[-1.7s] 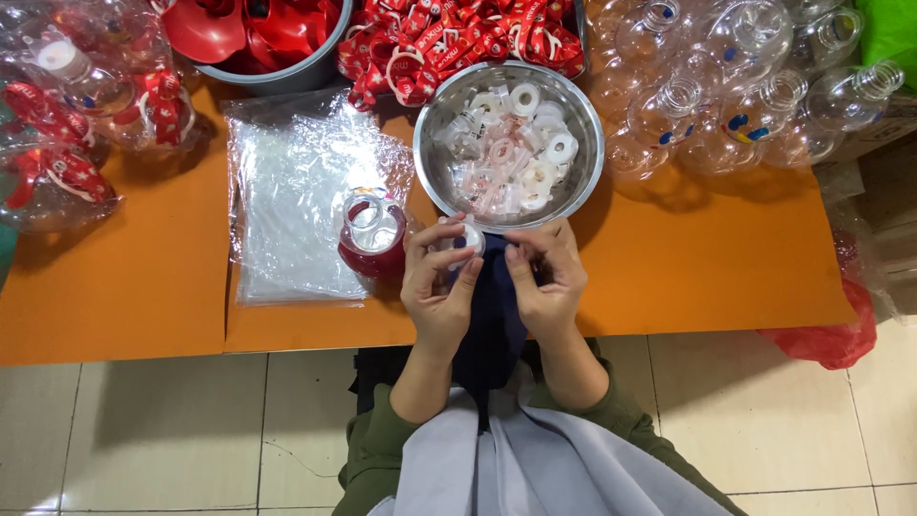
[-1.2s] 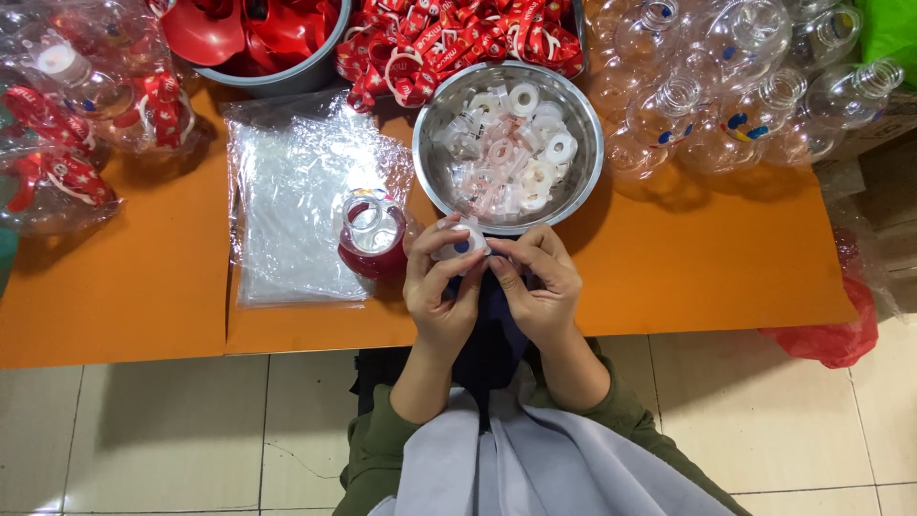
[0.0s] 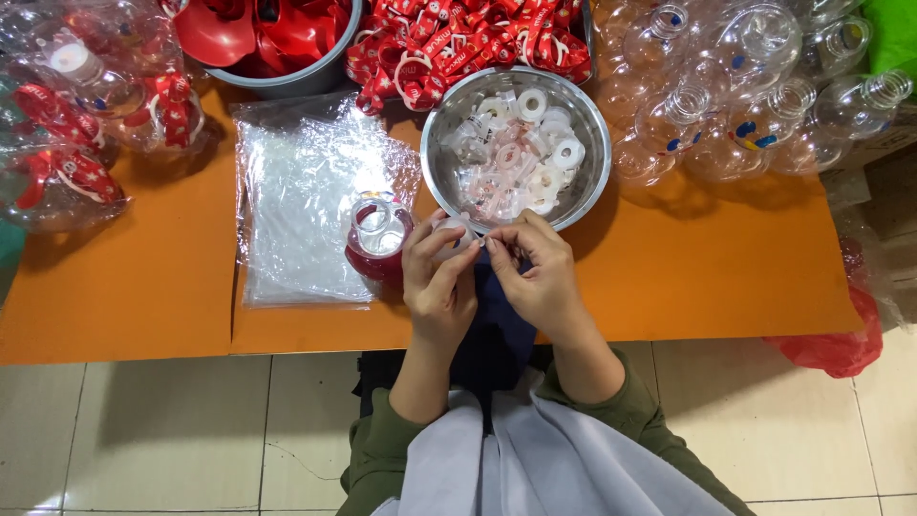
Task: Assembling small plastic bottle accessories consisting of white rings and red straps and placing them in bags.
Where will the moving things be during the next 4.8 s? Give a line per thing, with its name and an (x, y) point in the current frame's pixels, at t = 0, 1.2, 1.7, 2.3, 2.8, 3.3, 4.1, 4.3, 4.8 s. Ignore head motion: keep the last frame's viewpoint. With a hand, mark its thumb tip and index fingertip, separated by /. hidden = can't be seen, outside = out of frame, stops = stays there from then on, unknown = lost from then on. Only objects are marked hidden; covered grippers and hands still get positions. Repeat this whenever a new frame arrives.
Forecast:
translucent white ring bottle cap: (456, 239) (445, 265) (444, 250) (471, 240) (479, 244) (490, 243) (477, 255) (483, 255) (478, 261)
navy blue cloth: (497, 322) (497, 322) (494, 307) (498, 295) (499, 315) (500, 320) (503, 315) (507, 315) (511, 321)
small whitish valve insert: (483, 241) (518, 241) hidden hidden hidden hidden hidden hidden hidden
left hand: (471, 243)/(478, 246) (438, 266)/(439, 248) (425, 260)/(429, 231) (489, 265)/(488, 249) (479, 265)/(482, 251) (473, 278)/(487, 265) (467, 280)/(459, 278) (488, 276)/(473, 274) (477, 291)/(457, 229)
right hand: (490, 238)/(486, 237) (520, 219)/(513, 244) (469, 310)/(472, 288) (478, 254)/(501, 236) (484, 255)/(503, 242) (489, 267)/(499, 262) (480, 279)/(484, 282) (487, 277)/(496, 276) (491, 277)/(499, 279)

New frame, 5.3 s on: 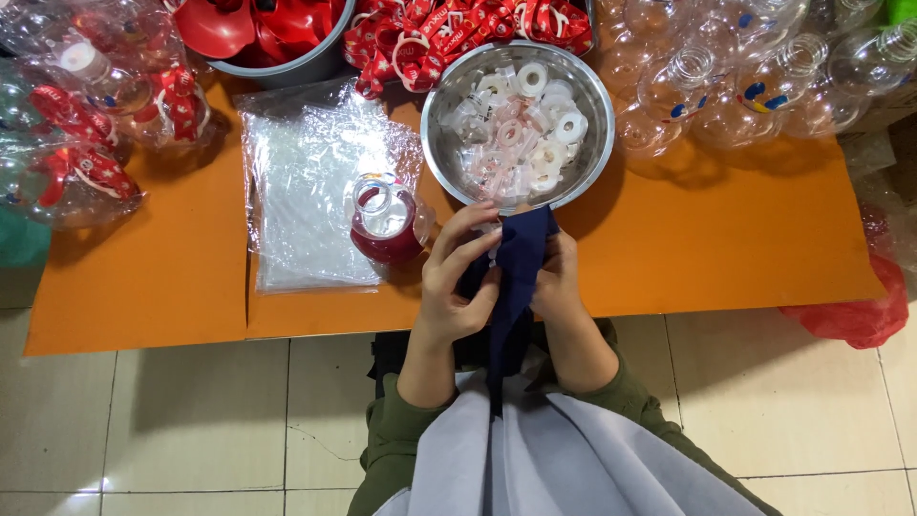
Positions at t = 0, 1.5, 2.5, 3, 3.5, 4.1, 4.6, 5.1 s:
translucent white ring bottle cap: (489, 241) (463, 235) (467, 241) (465, 240) (492, 249) (482, 252) (406, 248) (420, 247)
navy blue cloth: (514, 275) (482, 291) (507, 290) (493, 293) (510, 298) (506, 297) (472, 293) (488, 293)
small whitish valve insert: hidden (512, 248) hidden hidden hidden hidden (488, 253) hidden
left hand: (505, 263)/(501, 229) (441, 241)/(452, 201) (496, 252)/(413, 202) (488, 243)/(432, 210) (500, 266)/(491, 216) (510, 284)/(482, 213) (418, 273)/(376, 212) (397, 267)/(398, 207)
right hand: (495, 246)/(505, 247) (493, 248)/(471, 228) (548, 256)/(524, 232) (504, 249)/(486, 222) (510, 234)/(513, 229) (489, 255)/(505, 241) (466, 249)/(470, 244) (506, 237)/(485, 225)

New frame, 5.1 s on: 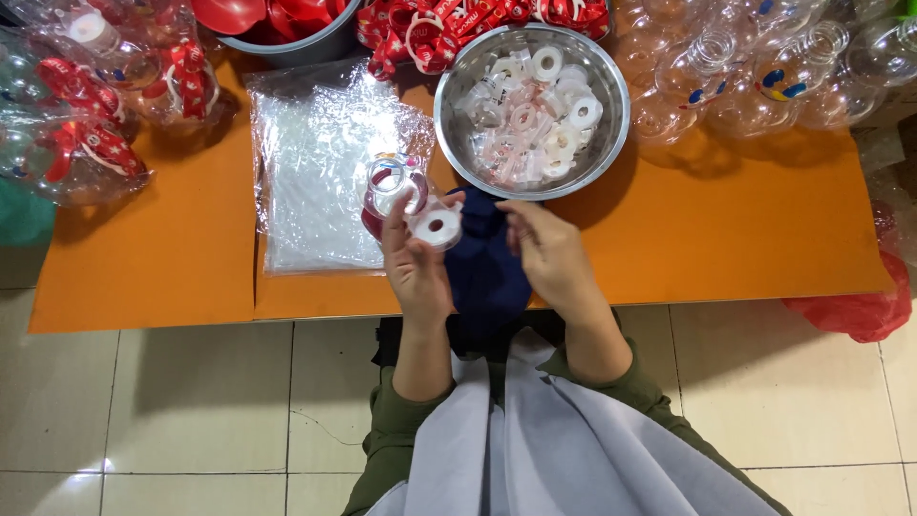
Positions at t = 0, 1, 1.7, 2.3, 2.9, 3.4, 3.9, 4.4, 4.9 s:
translucent white ring bottle cap: (436, 226) (483, 217) (505, 247) (517, 253) (508, 239) (508, 236) (508, 235) (498, 233) (498, 232)
left hand: (413, 245)/(413, 187) (463, 225)/(477, 218) (481, 255)/(485, 230) (498, 272)/(503, 243) (503, 255)/(497, 234) (499, 247)/(497, 234) (497, 245)/(497, 237) (485, 238)/(487, 226) (494, 242)/(493, 222)
right hand: (520, 220)/(499, 208) (538, 228)/(527, 204) (517, 259)/(515, 274) (527, 262)/(527, 264) (514, 251)/(516, 247) (506, 244)/(525, 206) (512, 240)/(524, 204) (506, 241)/(516, 199) (504, 241)/(517, 198)

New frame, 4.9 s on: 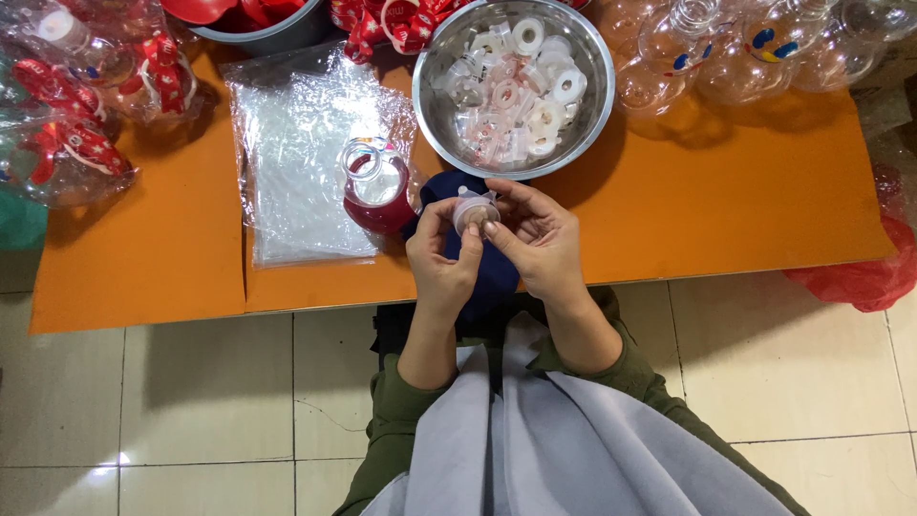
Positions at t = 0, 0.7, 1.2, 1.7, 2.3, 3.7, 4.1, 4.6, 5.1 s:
translucent white ring bottle cap: (476, 214) (481, 221) (481, 203) (493, 222) (487, 223) (484, 216) (477, 205) (478, 219) (482, 219)
left hand: (473, 225)/(470, 204) (473, 230)/(468, 218) (483, 213)/(475, 214) (490, 225)/(485, 210) (485, 222)/(481, 221) (488, 217)/(480, 205) (477, 210)/(471, 200) (482, 215)/(470, 189) (487, 216)/(485, 209)
right hand: (482, 223)/(493, 179) (479, 223)/(492, 184) (489, 209)/(489, 173) (499, 223)/(501, 179) (488, 225)/(494, 190) (488, 220)/(490, 181) (483, 210)/(492, 165) (489, 221)/(490, 194) (491, 222)/(488, 204)

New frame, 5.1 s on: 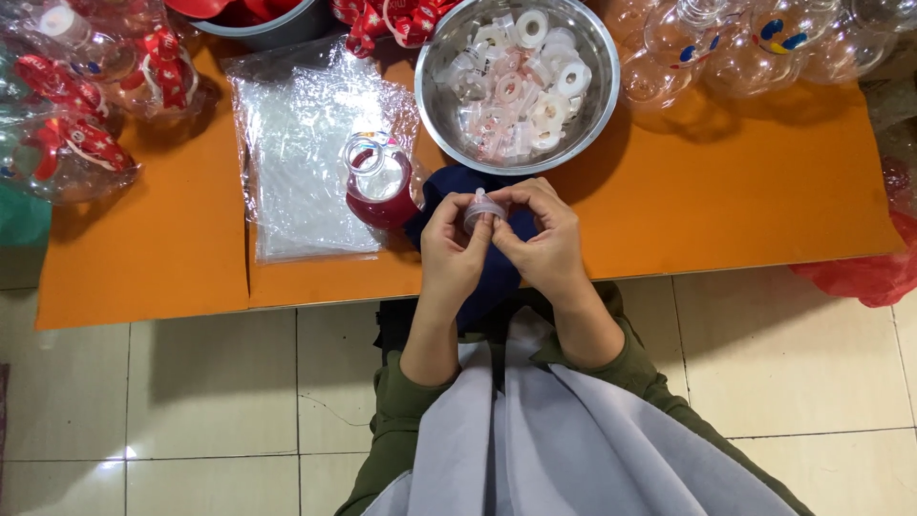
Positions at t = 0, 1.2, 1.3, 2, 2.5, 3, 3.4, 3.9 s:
left hand: (489, 211)/(488, 203) (481, 219)/(467, 173) (480, 221)/(464, 174) (479, 223)/(460, 178) (486, 221)/(469, 185) (484, 224)/(473, 188) (483, 218)/(472, 184) (472, 209)/(462, 181)
right hand: (494, 217)/(490, 198) (487, 215)/(492, 190) (486, 213)/(492, 190) (496, 211)/(501, 182) (493, 221)/(506, 204) (492, 225)/(506, 212) (491, 219)/(501, 205) (485, 217)/(490, 193)

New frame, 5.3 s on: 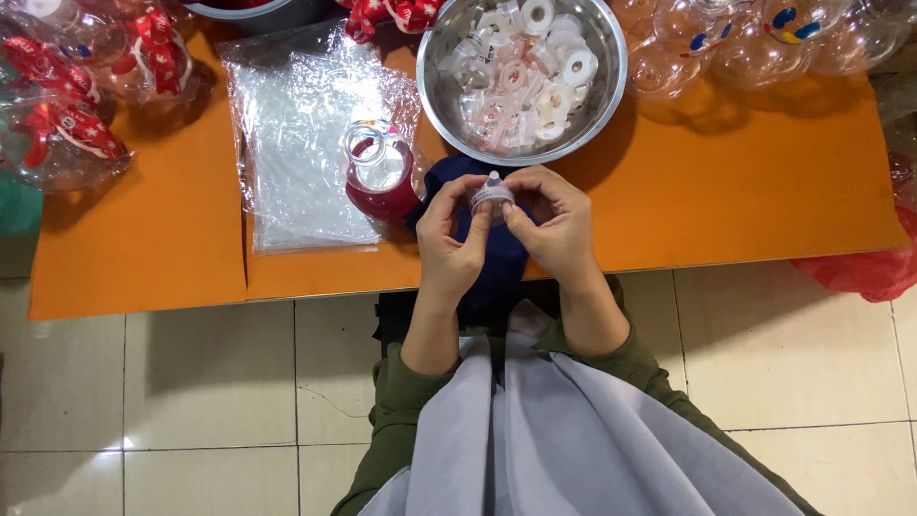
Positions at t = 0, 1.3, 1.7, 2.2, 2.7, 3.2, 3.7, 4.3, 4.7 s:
translucent white ring bottle cap: (493, 198) (482, 234) (486, 226) (382, 151) (348, 138) (355, 139) (351, 140) (353, 153) hidden
left hand: (488, 201)/(485, 180) (499, 258)/(436, 199) (493, 248)/(439, 188) (380, 168)/(316, 138) (374, 162)/(334, 133) (382, 162)/(332, 132) (383, 164)/(335, 135) (374, 166)/(333, 133) (390, 170)/(314, 146)
right hand: (498, 202)/(503, 185) (512, 227)/(532, 211) (466, 256)/(491, 185) (370, 169)/(354, 135) (351, 164)/(321, 139) (335, 159)/(348, 119) (341, 165)/(323, 95) (338, 156)/(332, 125) (319, 132)/(336, 127)

